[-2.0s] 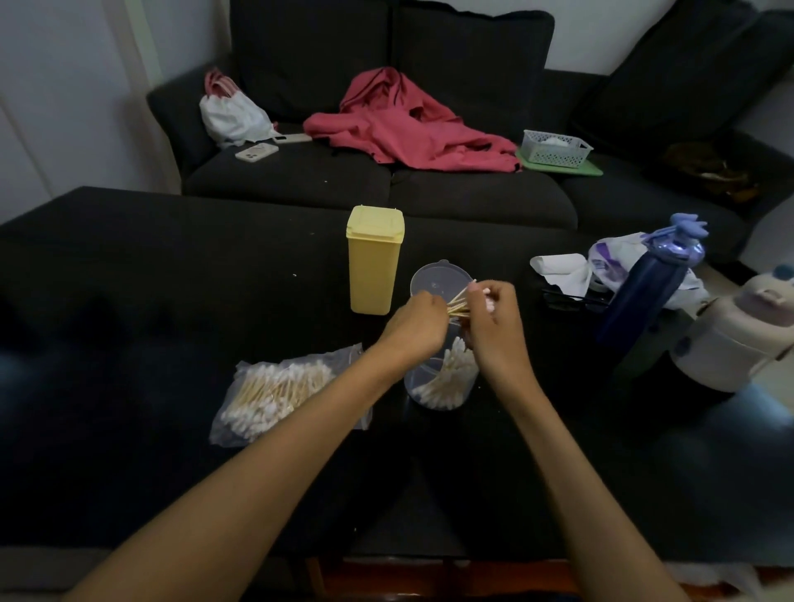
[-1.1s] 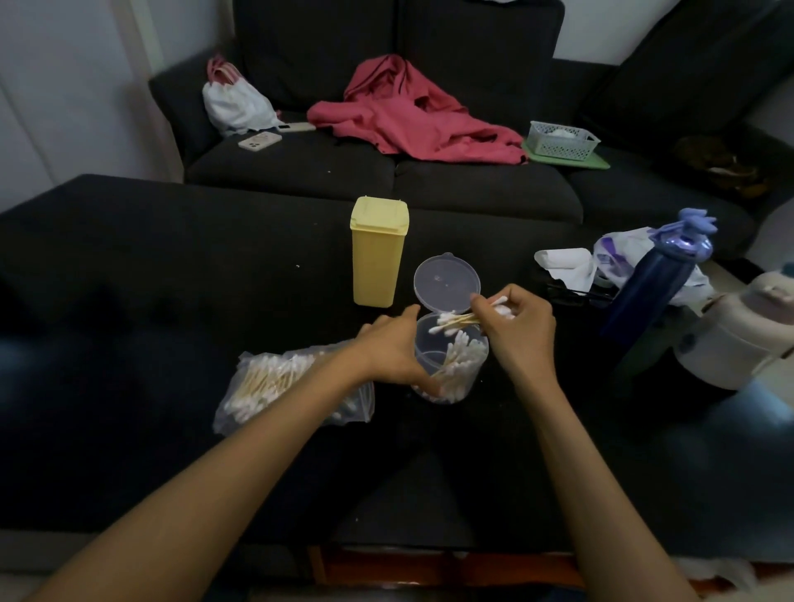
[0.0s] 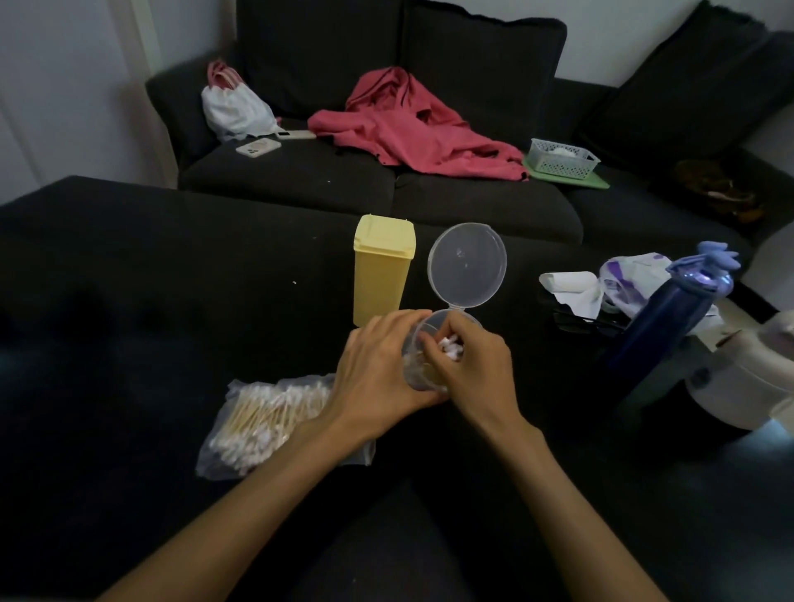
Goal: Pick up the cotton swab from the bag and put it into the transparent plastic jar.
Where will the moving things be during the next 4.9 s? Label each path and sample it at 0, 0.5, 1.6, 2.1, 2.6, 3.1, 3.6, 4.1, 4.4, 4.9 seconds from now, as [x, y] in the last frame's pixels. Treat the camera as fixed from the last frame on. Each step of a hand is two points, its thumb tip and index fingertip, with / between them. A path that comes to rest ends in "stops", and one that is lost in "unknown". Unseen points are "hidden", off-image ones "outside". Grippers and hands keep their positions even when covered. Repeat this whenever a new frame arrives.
transparent plastic jar with hinged lid: [437, 351] [435, 355] [442, 377] stops
clear zip bag of cotton swabs: [280, 423] [280, 423] [280, 423] [280, 423] [269, 432] [272, 406] [295, 410] [296, 420] stops
bunch of cotton swabs: [444, 354] [423, 375] hidden hidden hidden hidden hidden hidden hidden hidden
left hand: [459, 389]/[431, 309] [450, 391]/[425, 312] [457, 400]/[414, 321] [367, 407]/[350, 342] [301, 470]/[296, 365] [281, 429]/[279, 357] [309, 440]/[298, 365] [315, 402]/[310, 372] [309, 397]/[312, 368] [325, 417]/[312, 371]
right hand: [418, 335]/[432, 341] [421, 357]/[415, 363] [441, 354]/[428, 379] [384, 384]/[389, 409] [325, 403]/[306, 396] [345, 377]/[333, 381] [337, 406]/[339, 424] [326, 409]/[330, 422] [339, 404]/[338, 393] [331, 395]/[327, 417]

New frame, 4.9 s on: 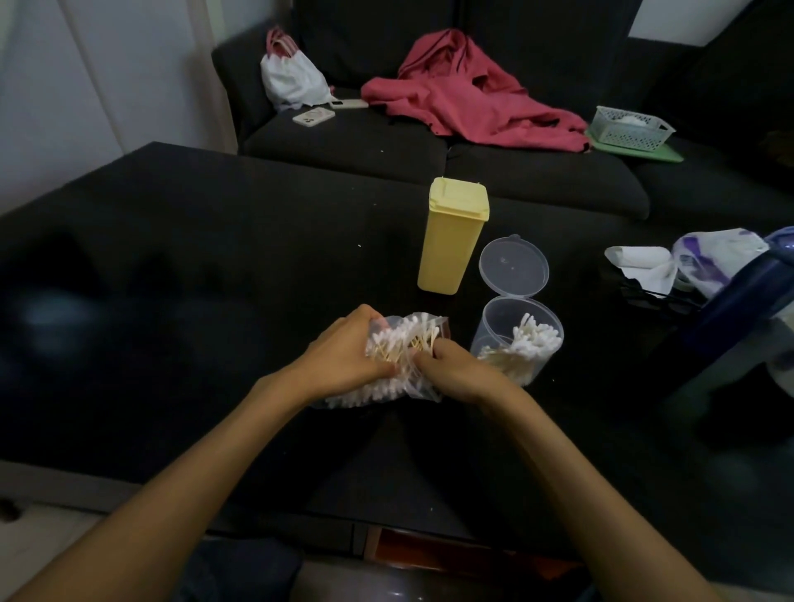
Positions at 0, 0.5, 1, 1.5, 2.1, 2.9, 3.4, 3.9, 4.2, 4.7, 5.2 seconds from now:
clear zip bag of cotton swabs: [382, 361] [379, 364] [378, 364] [370, 361] [363, 355] [360, 345] stops
bunch of cotton swabs: hidden [425, 346] [425, 346] [429, 348] [422, 321] [513, 294] [536, 306] [537, 298] [525, 287] [538, 277] [529, 290]
left hand: [402, 366]/[389, 324] [397, 367]/[391, 328] [396, 367]/[397, 331] [381, 349]/[380, 318] [375, 340]/[370, 314] [515, 218]/[491, 274] [562, 254]/[525, 313] [522, 265]/[526, 284] [508, 253]/[511, 272] [531, 244]/[529, 258] [508, 259]/[509, 274]
right hand: [408, 346]/[403, 366] [416, 345]/[403, 356] [415, 344]/[399, 353] [423, 338]/[411, 350] [417, 313]/[403, 310] [509, 289]/[494, 301] [527, 296]/[509, 304] [519, 291]/[531, 318] [526, 268]/[515, 295] [549, 257]/[536, 265] [536, 267]/[527, 277]

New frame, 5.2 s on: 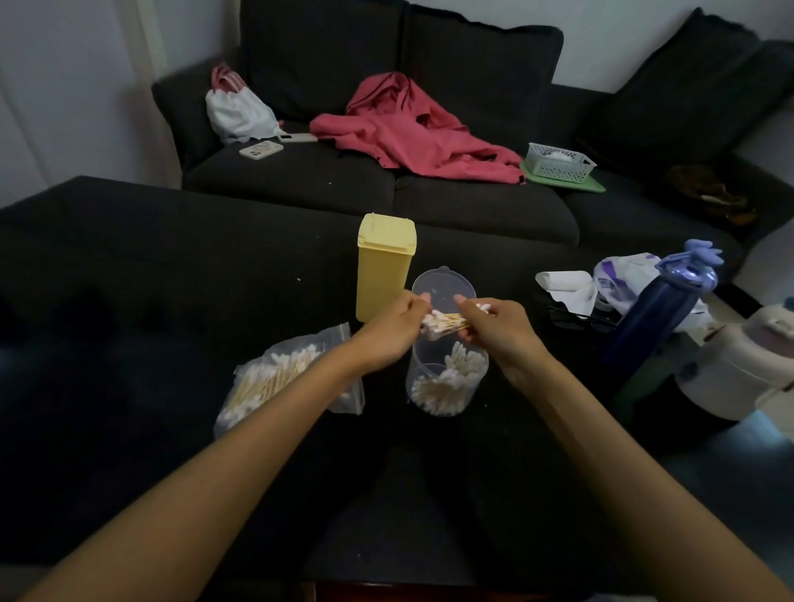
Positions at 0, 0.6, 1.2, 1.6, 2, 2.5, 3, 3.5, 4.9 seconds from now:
clear zip bag of cotton swabs: [285, 380] [285, 380] [285, 380] [285, 380] [285, 380] [285, 380] [285, 380] [285, 380] [300, 404]
bunch of cotton swabs: [453, 320] [435, 347] [435, 358] hidden hidden hidden hidden hidden hidden
left hand: [430, 292]/[435, 306] [436, 398]/[428, 348] [443, 393]/[433, 358] [448, 392]/[434, 354] [442, 385]/[420, 312] [443, 374]/[445, 327] [449, 379]/[451, 347] [296, 337]/[309, 308] [277, 381]/[257, 370]
right hand: [457, 298]/[452, 307] [422, 326]/[430, 325] [426, 361]/[429, 374] [432, 358]/[432, 366] [441, 352]/[432, 359] [445, 359]/[440, 370] [480, 382]/[460, 340] [383, 356]/[381, 338] [386, 410]/[377, 418]

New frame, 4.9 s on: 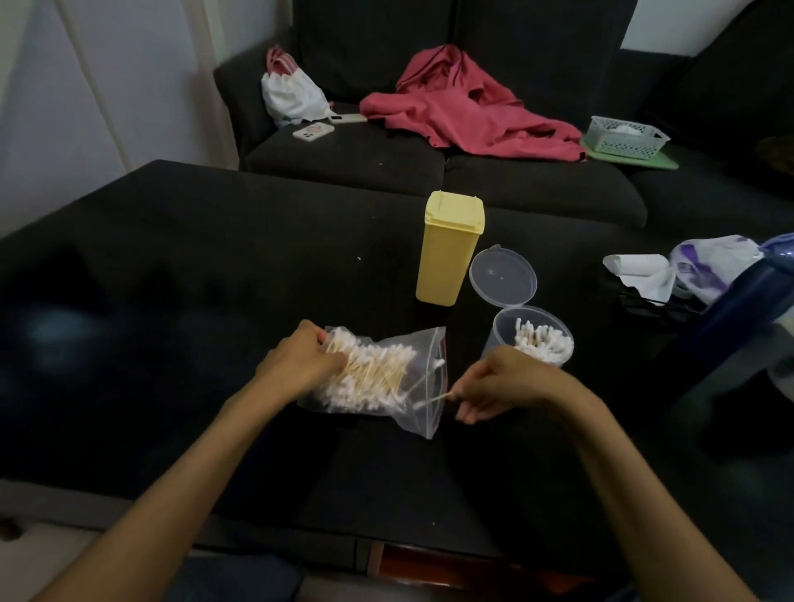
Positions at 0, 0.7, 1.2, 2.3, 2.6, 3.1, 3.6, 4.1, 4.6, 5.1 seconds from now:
clear zip bag of cotton swabs: [373, 377] [386, 386] [397, 374] [395, 369] [396, 370] [399, 373] [392, 367] [392, 363] [393, 366] [389, 369]
left hand: [348, 354]/[329, 344] [373, 377]/[368, 373] [372, 366]/[386, 350] [416, 361]/[417, 348] [417, 364]/[417, 358] [426, 371]/[426, 345] [411, 359]/[407, 362] [405, 353]/[412, 340] [415, 353]/[412, 352] [427, 371]/[437, 309]
right hand: [457, 388]/[447, 395] [423, 378]/[414, 379] [411, 373]/[411, 379] [427, 368]/[427, 367] [429, 352]/[424, 361] [426, 372]/[422, 370] [423, 364]/[422, 365] [430, 357]/[424, 358] [447, 356]/[442, 355] [435, 362]/[423, 360]

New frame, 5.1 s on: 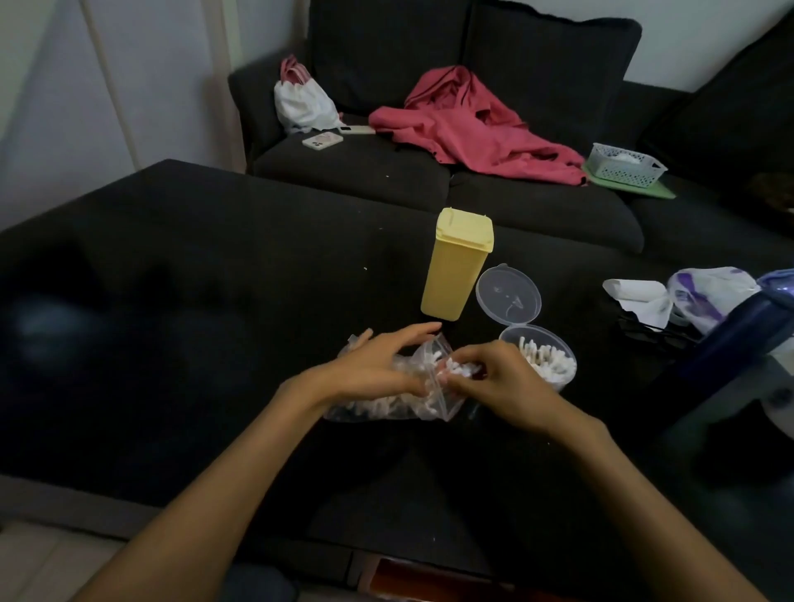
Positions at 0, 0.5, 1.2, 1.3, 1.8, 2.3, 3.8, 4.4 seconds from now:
bunch of cotton swabs: [454, 372] [460, 375] [479, 374] [485, 372] [505, 346] [523, 347] [569, 326] [565, 327]
left hand: [434, 385]/[445, 323] [435, 373]/[447, 358] [420, 368]/[430, 363] [418, 369]/[428, 365] [431, 392]/[434, 358] [436, 324]/[445, 306] [560, 286]/[552, 307] [528, 300]/[532, 316]
right hand: [442, 376]/[431, 374] [454, 380]/[442, 370] [486, 375]/[473, 368] [492, 369]/[481, 361] [518, 345]/[507, 336] [541, 343]/[527, 336] [599, 294]/[562, 313] [577, 296]/[574, 313]

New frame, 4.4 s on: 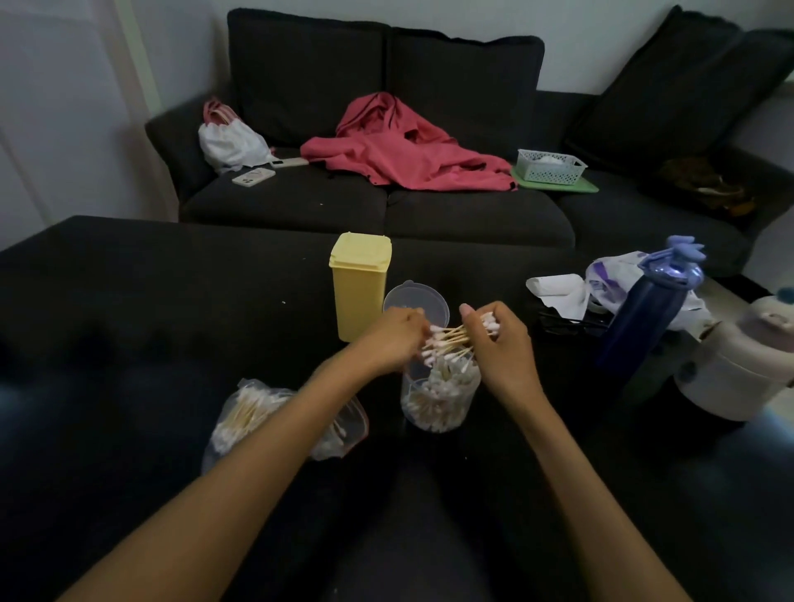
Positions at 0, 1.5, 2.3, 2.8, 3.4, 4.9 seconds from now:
transparent plastic jar with hinged lid: [439, 389] [436, 341] [441, 339] [443, 352] [442, 371] [433, 378]
bunch of cotton swabs: [458, 338] [432, 338] [431, 352] hidden hidden hidden
left hand: [421, 316]/[431, 331] [450, 360]/[420, 311] [463, 380]/[427, 306] [463, 392]/[433, 318] [459, 407]/[436, 342] [308, 390]/[309, 393]
right hand: [463, 305]/[464, 322] [436, 313]/[438, 318] [438, 337]/[421, 325] [428, 361]/[417, 352] [444, 372]/[428, 369] [317, 417]/[311, 417]

